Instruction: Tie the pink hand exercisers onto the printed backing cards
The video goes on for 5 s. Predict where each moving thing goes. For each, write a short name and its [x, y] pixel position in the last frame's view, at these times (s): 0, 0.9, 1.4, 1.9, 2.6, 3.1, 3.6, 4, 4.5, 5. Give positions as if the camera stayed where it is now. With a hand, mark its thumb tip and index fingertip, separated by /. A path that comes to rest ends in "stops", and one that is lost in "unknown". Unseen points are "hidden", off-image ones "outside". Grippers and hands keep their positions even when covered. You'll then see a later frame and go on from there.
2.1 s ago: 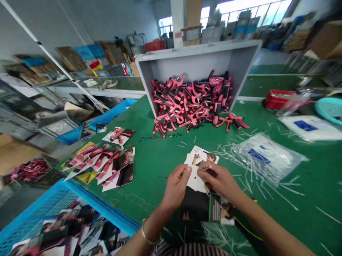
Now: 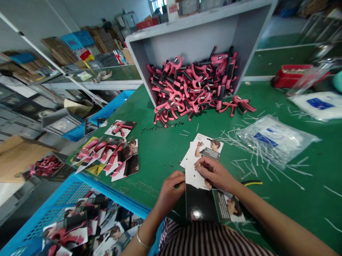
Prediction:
printed backing card: [210, 196] [209, 197] [211, 198] [211, 198] [211, 206] [195, 173] [197, 168] [193, 166] [198, 168] [196, 166]
pink and black hand exerciser: hidden hidden hidden hidden hidden hidden [160, 114] [188, 142] [196, 166] [197, 164]
white zip tie: [198, 166] [196, 169] [197, 168] [196, 171] [192, 182] hidden hidden hidden hidden hidden
left hand: [188, 182]/[194, 184] [186, 183]/[190, 188] [187, 182]/[192, 181] [187, 183]/[192, 185] [189, 179]/[190, 174] [180, 170]/[176, 167] [188, 180]/[184, 180] [173, 160]/[168, 148] [186, 160]/[189, 157] [196, 161]/[198, 161]
right hand: [198, 168]/[196, 169] [197, 171]/[195, 171] [199, 169]/[197, 169] [197, 172]/[195, 171] [197, 206]/[192, 185] [195, 148]/[191, 140] [158, 123]/[160, 122] [207, 149]/[205, 156] [214, 171]/[213, 168] [198, 160]/[199, 164]

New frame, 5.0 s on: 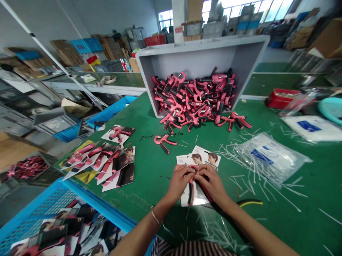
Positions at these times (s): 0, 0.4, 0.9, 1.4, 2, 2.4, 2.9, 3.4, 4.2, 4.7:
left hand: [194, 175]/[197, 175] [193, 173]/[195, 172] [193, 176]/[195, 176] [193, 173]/[194, 175] [193, 183]/[195, 185] [193, 200]/[183, 188] [184, 197]/[186, 193] [186, 199]/[188, 197] [186, 195]/[188, 194] [196, 202]/[199, 201]
right hand: [196, 175]/[197, 178] [195, 179]/[192, 179] [194, 179]/[194, 181] [195, 180]/[195, 181] [196, 177]/[195, 178] [204, 183]/[201, 184] [192, 194]/[189, 196] [207, 169]/[199, 175] [206, 205]/[202, 203] [201, 202]/[199, 204]

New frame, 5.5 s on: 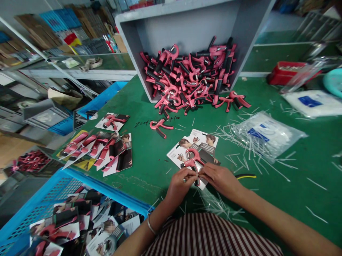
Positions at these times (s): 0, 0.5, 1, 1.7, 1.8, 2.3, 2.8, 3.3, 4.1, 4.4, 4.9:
printed backing card: [192, 163] [193, 162] [191, 164] [195, 159] [195, 157] [193, 154] [192, 151] [191, 152] [195, 153] [196, 153] [173, 142]
pink and black hand exerciser: [193, 161] [193, 160] [192, 161] [195, 157] [194, 155] [190, 152] [191, 150] [192, 152] [194, 152] [196, 152] [174, 141]
yellow and black cutting pliers: [239, 180] [239, 180] [239, 180] [239, 180] [239, 180] [238, 180] [209, 175] [207, 167] [201, 173] [200, 173] [204, 191]
left hand: [197, 177]/[198, 178] [193, 177]/[194, 181] [194, 177]/[194, 177] [195, 173]/[195, 172] [187, 169]/[187, 164] [180, 158]/[176, 151] [178, 156]/[178, 153] [183, 160]/[183, 150] [186, 161]/[188, 152] [185, 161]/[188, 153] [162, 152]/[163, 144]
right hand: [201, 175]/[202, 177] [198, 179]/[196, 179] [203, 173]/[201, 174] [207, 172]/[204, 174] [216, 175]/[215, 169] [242, 184]/[235, 179] [213, 178]/[203, 173] [206, 168]/[204, 170] [208, 175]/[195, 179] [207, 177]/[194, 182] [208, 201]/[200, 190]

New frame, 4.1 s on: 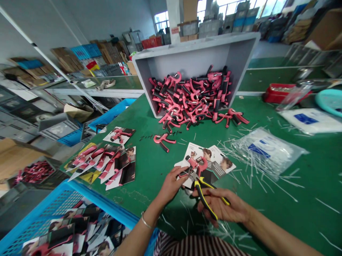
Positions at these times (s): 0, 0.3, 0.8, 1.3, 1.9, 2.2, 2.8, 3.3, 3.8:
printed backing card: [196, 169] [197, 169] [176, 158] [85, 156] stops
printed backing card: [220, 163] [220, 163] [220, 163] [220, 163] [207, 161] [204, 171] [186, 189] [189, 184] [191, 182]
pink and black hand exerciser: [196, 167] [198, 167] [177, 155] [84, 152] stops
yellow and black cutting pliers: [202, 189] [201, 189] [206, 209] [233, 217] stops
white zip tie: hidden hidden hidden hidden [251, 157] [233, 162] [203, 177] [209, 185] [214, 182]
left hand: [188, 176]/[190, 167] [187, 176]/[190, 168] [165, 166]/[166, 159] unknown
right hand: [210, 192]/[197, 195] [209, 194]/[197, 199] [211, 221]/[203, 208] [249, 178]/[245, 176] [248, 153]/[249, 158] [233, 162]/[233, 165] [200, 176]/[200, 177] [202, 182]/[200, 182] [206, 180]/[204, 179]

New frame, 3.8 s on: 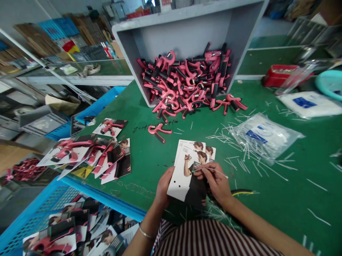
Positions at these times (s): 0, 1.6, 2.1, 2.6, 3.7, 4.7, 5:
printed backing card: [189, 173] [198, 180] [192, 179] [192, 178] [198, 172] [203, 178] [203, 180]
white zip tie: [213, 171] [199, 172] [193, 175] [193, 176] hidden hidden hidden
white zip tie: hidden hidden hidden hidden [242, 143] [220, 135] [218, 164]
left hand: [174, 173]/[181, 168] [189, 199]/[203, 197] [192, 179]/[195, 171] [187, 187]/[191, 180] [187, 169]/[186, 165] [183, 165]/[184, 165] [186, 164]/[188, 165]
right hand: [204, 169]/[202, 168] [203, 170]/[200, 169] [197, 174]/[193, 174] [197, 175]/[193, 174] [244, 144]/[241, 144] [222, 144]/[221, 148] [208, 162]/[206, 160]

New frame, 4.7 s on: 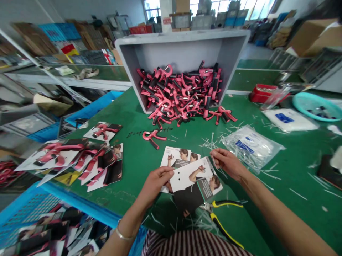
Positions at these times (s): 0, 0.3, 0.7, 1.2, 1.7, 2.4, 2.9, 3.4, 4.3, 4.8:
printed backing card: [194, 185] [194, 187] [196, 190] [202, 196] [197, 194] [194, 207] [172, 169] [180, 173] [180, 176] [180, 176]
pink and black hand exerciser: [153, 137] [153, 137] [153, 137] [153, 137] [153, 137] [153, 137] [153, 137] [162, 128] [181, 171] [181, 172]
white zip tie: [212, 144] [208, 171] [189, 177] [199, 163] [190, 166] [180, 183] hidden hidden hidden hidden
left hand: [175, 172]/[177, 172] [178, 171]/[180, 172] [182, 172]/[184, 171] [183, 181]/[184, 181] [175, 182]/[181, 181] [175, 179]/[177, 174] [163, 181]/[155, 177] [152, 174]/[154, 170] [179, 166]/[181, 165] [177, 166]/[179, 165]
right hand: [213, 153]/[212, 156] [199, 170]/[198, 168] [191, 177]/[187, 177] [194, 170]/[194, 171] [187, 171]/[188, 172] [180, 188]/[180, 187] [169, 143]/[167, 143] [165, 132]/[166, 137] [180, 175]/[181, 178] [180, 171]/[181, 175]

